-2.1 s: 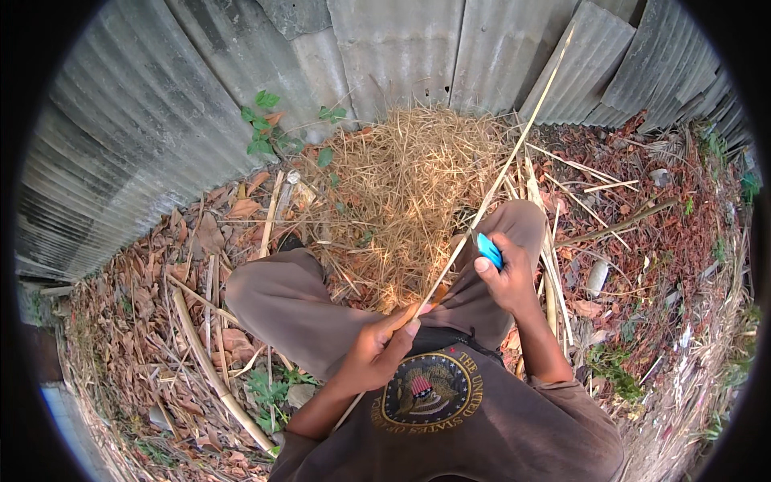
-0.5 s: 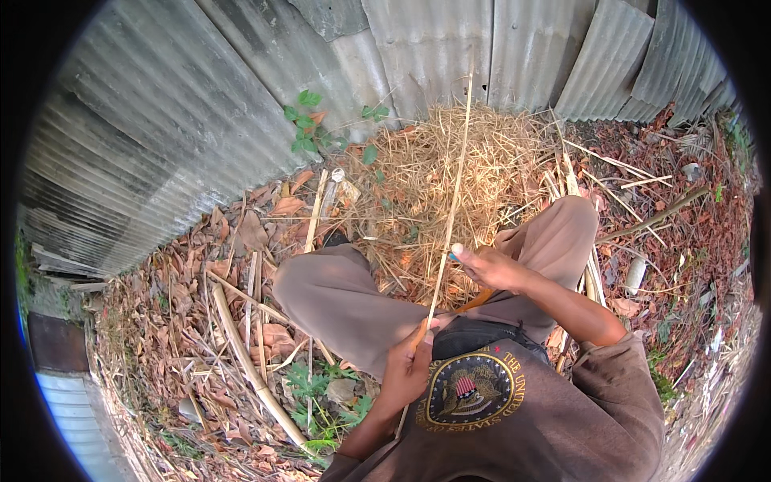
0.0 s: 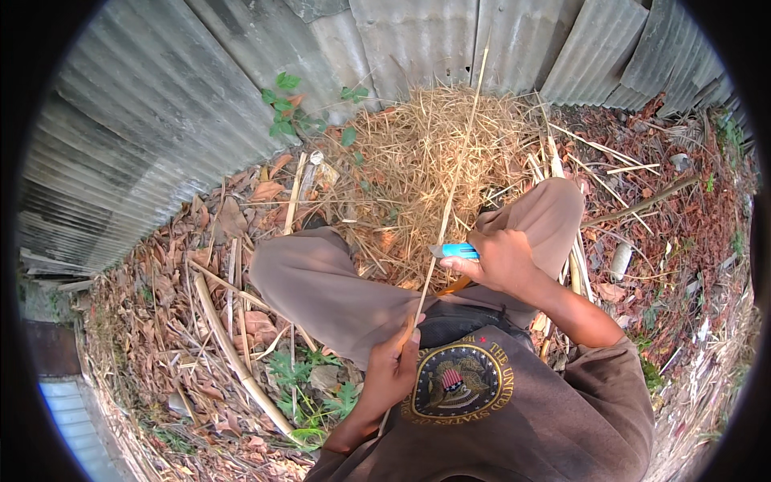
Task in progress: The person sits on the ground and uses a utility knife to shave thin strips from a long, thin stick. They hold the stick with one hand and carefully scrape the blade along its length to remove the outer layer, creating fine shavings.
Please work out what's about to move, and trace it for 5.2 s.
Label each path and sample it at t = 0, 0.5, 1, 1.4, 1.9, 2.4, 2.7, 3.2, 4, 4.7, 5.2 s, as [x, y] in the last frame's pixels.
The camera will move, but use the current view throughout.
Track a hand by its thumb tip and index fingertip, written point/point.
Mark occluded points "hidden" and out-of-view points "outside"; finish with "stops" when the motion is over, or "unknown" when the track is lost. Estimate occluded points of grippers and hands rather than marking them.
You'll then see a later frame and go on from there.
long thin bamboo stick: [442, 233] [440, 230] [429, 214] [427, 208] [447, 200] [444, 194] [453, 192] [450, 193] [452, 188] [440, 196] [454, 199]
blue utility knife: [459, 251] [458, 237] [448, 238] [449, 221] [467, 221] [464, 268] [469, 239] [469, 236] [473, 210] [461, 240] [476, 202]
left hand: [416, 336]/[422, 318] [416, 340]/[419, 321] [408, 337]/[408, 317] [414, 320]/[409, 295] [429, 326]/[420, 293] [427, 327]/[419, 294] [426, 330]/[421, 303] [421, 330]/[420, 305] [420, 325]/[421, 306] [408, 341]/[411, 319] [413, 349]/[415, 329]
right hand: [445, 269]/[479, 256] [449, 256]/[481, 239] [434, 252]/[467, 236] [433, 231]/[466, 226] [447, 230]/[480, 218] [456, 259]/[474, 271] [457, 240]/[477, 251] [452, 246]/[485, 241] [458, 228]/[491, 202] [442, 249]/[478, 238] [455, 213]/[494, 208]

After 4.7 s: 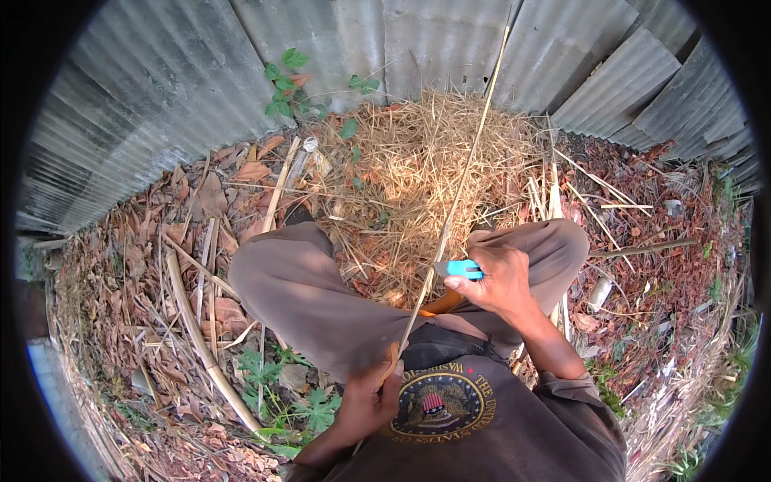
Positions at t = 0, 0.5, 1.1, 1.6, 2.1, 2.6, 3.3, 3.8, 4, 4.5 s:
long thin bamboo stick: [449, 219] [464, 225] [518, 239] [422, 224] [423, 220] [425, 223] [420, 213] [427, 209] [419, 215] [462, 214]
blue utility knife: [464, 269] [485, 232] [495, 248] [503, 261] [437, 287] [436, 290] [435, 251] [424, 282] [429, 274] [488, 216]
left hand: [397, 367]/[402, 344] [401, 376]/[405, 355] [388, 412]/[398, 393] [380, 372]/[384, 346] [385, 373]/[386, 349] [389, 377]/[389, 352] [388, 365]/[387, 343] [387, 371]/[389, 352] [386, 373]/[386, 352] [403, 375]/[405, 352]
right hand: [444, 278]/[480, 268] [463, 240]/[502, 239] [645, 133]/[648, 152] [488, 265]/[512, 263] [414, 306]/[456, 286] [414, 308]/[459, 286] [420, 273]/[462, 240] [411, 281]/[436, 294] [410, 291]/[451, 276] [469, 237]/[510, 207]

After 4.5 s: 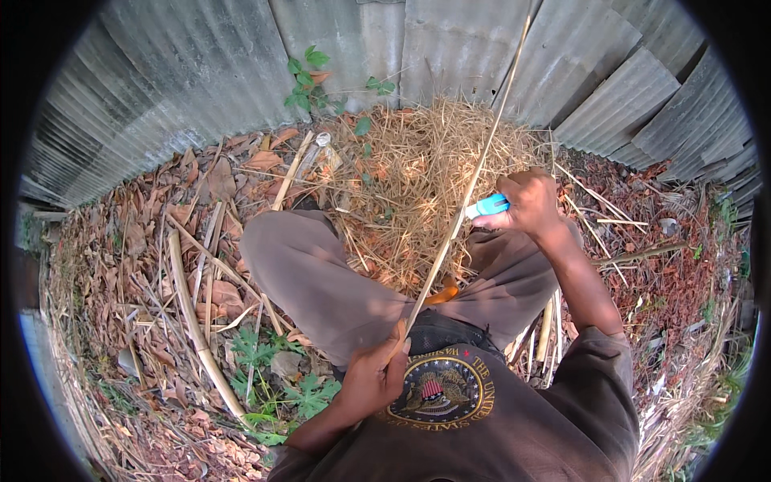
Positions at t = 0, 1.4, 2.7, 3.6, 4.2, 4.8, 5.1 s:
long thin bamboo stick: [467, 200] [456, 183] [443, 171] [496, 174] [512, 181] [512, 165] [504, 160]
blue utility knife: [490, 206] [467, 205] [546, 172] [528, 152] [582, 87] [600, 75] [586, 88]
left hand: [404, 350]/[407, 328] [400, 345]/[400, 329] [384, 341]/[388, 331] [385, 366]/[387, 352] [386, 351]/[388, 330] [372, 340]/[374, 323] [368, 340]/[369, 325]
right hand: [473, 223]/[511, 200] [449, 225]/[491, 198] [530, 168]/[548, 185] [508, 157]/[542, 164] [569, 85]/[590, 102] [591, 70]/[612, 89] [590, 62]/[586, 102]

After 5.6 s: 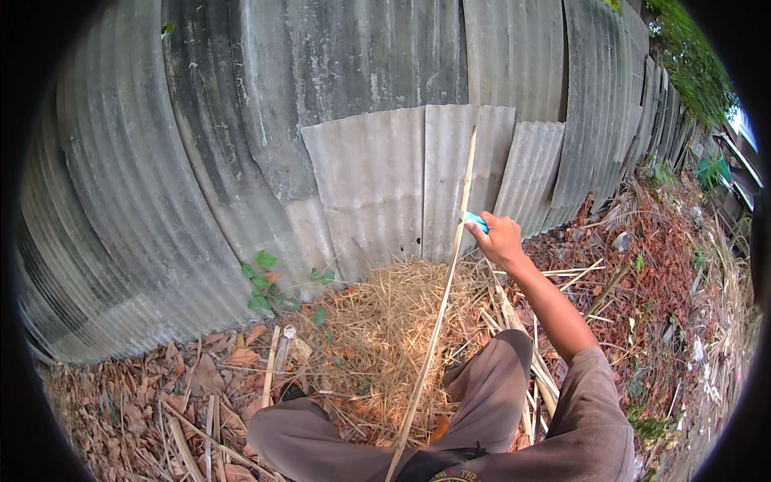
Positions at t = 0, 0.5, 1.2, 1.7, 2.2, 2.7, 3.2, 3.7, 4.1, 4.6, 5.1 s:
long thin bamboo stick: [442, 307] [449, 310] [441, 331] [383, 336] [365, 314] [367, 330] [314, 335] [405, 406] [240, 337] [413, 297] [474, 263]
blue utility knife: [476, 222] [486, 222] [506, 232] [517, 242] [408, 310] [393, 299] [500, 246] [599, 206] [557, 281] [558, 333] [552, 390]
thin bamboo sliver: hidden [510, 228] [501, 276] [416, 307] [396, 240] [376, 291] [418, 204] [551, 233] [548, 258] [541, 296] [531, 339]
left hand: outside outside outside outside/[289, 477] [330, 466]/[326, 456] [343, 473]/[340, 460] outside outside outside [290, 436]/[278, 443] [370, 394]/[358, 408]
right hand: [467, 226]/[487, 228] [494, 199]/[498, 233] [502, 228]/[517, 254] [511, 246]/[516, 263] [383, 307]/[374, 309] [363, 300]/[359, 307] [487, 247]/[485, 257] [595, 212]/[594, 219] [562, 285]/[564, 286] [494, 464]/[503, 465] [539, 390]/[539, 394]

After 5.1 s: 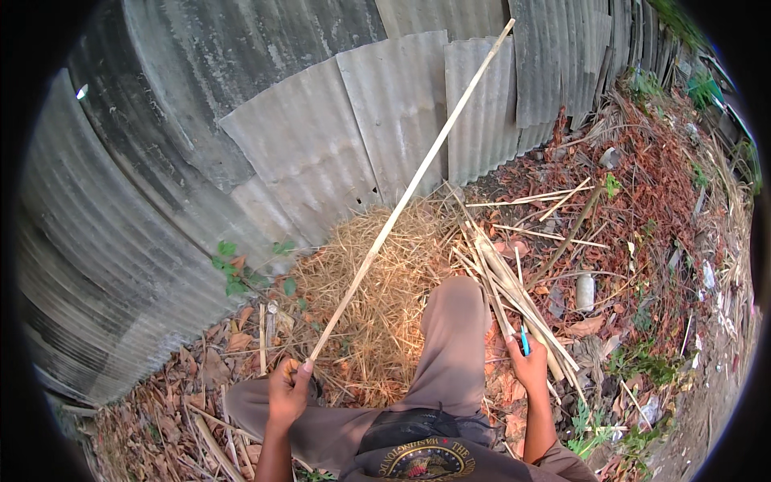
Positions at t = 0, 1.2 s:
long thin bamboo stick: [398, 211] [328, 329]
blue utility knife: [524, 341] [362, 378]
left hand: [307, 365]/[301, 380] [329, 403]/[346, 392]
right hand: [507, 342]/[510, 345] [344, 392]/[374, 371]

